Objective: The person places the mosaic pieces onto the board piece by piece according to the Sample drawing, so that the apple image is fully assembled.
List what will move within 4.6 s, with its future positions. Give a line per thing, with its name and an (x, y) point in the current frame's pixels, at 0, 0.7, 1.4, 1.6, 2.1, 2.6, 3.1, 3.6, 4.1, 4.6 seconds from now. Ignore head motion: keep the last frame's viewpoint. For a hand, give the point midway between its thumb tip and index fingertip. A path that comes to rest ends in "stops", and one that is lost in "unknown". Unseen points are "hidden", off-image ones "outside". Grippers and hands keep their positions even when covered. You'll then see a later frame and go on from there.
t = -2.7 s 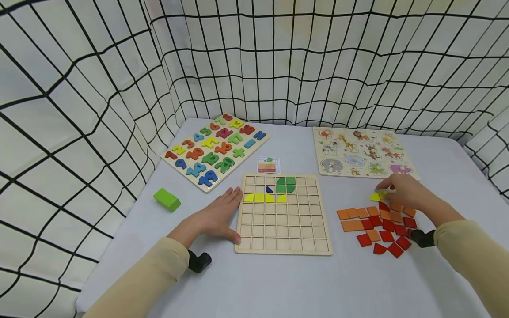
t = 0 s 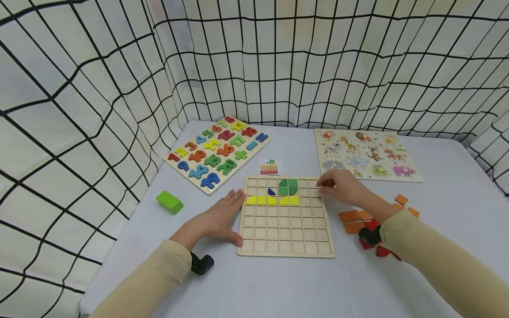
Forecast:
yellow quarter-circle tile: hidden (378, 199) (356, 195) (333, 196) (308, 199) stops
right hand: (308, 188) (361, 199) (342, 194) (322, 193) (298, 196) (294, 199) (298, 197) (331, 199) (331, 216) (328, 211)

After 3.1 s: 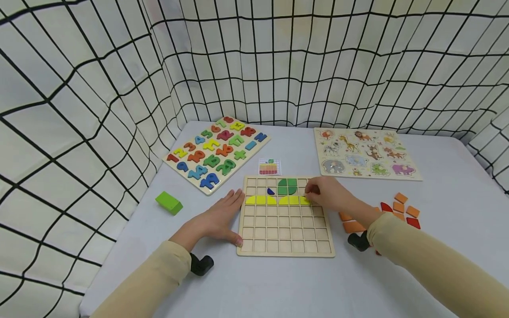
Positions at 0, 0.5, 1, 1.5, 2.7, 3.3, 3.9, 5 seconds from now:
orange square tile: (344, 216) (344, 216) (344, 215) (340, 211) (306, 211) stops
orange square tile: (349, 227) (349, 227) (349, 227) (349, 227) (349, 227) (349, 227) (350, 227) (315, 219)
right hand: (297, 196) (330, 198) (330, 215) (327, 210) (295, 208) (305, 203) (334, 222) (306, 215)

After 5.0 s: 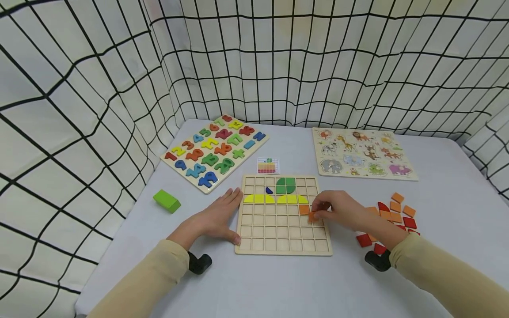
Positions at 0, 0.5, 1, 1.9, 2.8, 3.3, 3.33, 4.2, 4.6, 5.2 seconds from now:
orange square tile: hidden hidden hidden (351, 214) (310, 205) (294, 209) stops
right hand: (304, 214) (295, 218) (295, 220) (337, 214) (303, 203) (283, 206) (283, 206) (282, 207) (305, 204) (346, 210)

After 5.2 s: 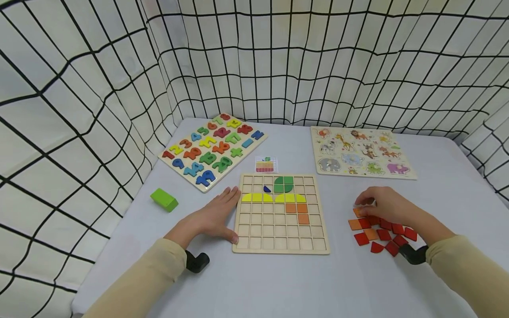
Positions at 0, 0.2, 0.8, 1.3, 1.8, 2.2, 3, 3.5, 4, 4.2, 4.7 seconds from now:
orange square tile: (360, 212) (358, 211) (336, 204) (294, 216) stops
orange square tile: (370, 210) (370, 210) (370, 210) (370, 210) (370, 210) (370, 210) (370, 210) (369, 210) (369, 210) (361, 204) (306, 202)
right hand: (344, 208) (344, 212) (325, 205) (284, 214) (280, 216) (280, 217) (344, 201) (356, 209) (356, 209) (348, 204) (300, 199)

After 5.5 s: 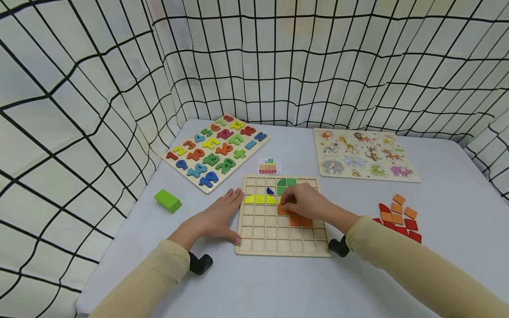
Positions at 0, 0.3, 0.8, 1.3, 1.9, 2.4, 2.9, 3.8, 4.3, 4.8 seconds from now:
orange square tile: (386, 216) (386, 216) (386, 216) (386, 216) (386, 216) (385, 216) (334, 203) (283, 220) stops
right hand: (271, 207) (271, 208) (275, 207) (330, 204) (369, 215) (368, 216) (323, 203) (272, 218) (271, 219) (305, 204)

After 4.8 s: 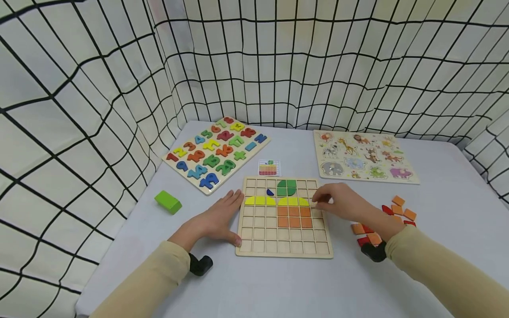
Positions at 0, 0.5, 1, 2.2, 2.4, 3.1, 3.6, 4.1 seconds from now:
orange square tile: (398, 201) (398, 201) (398, 201) (299, 199) (284, 203) (271, 210) stops
right hand: (305, 205) (371, 195) (387, 200) (290, 198) (273, 202) (261, 208) (260, 210) (278, 204)

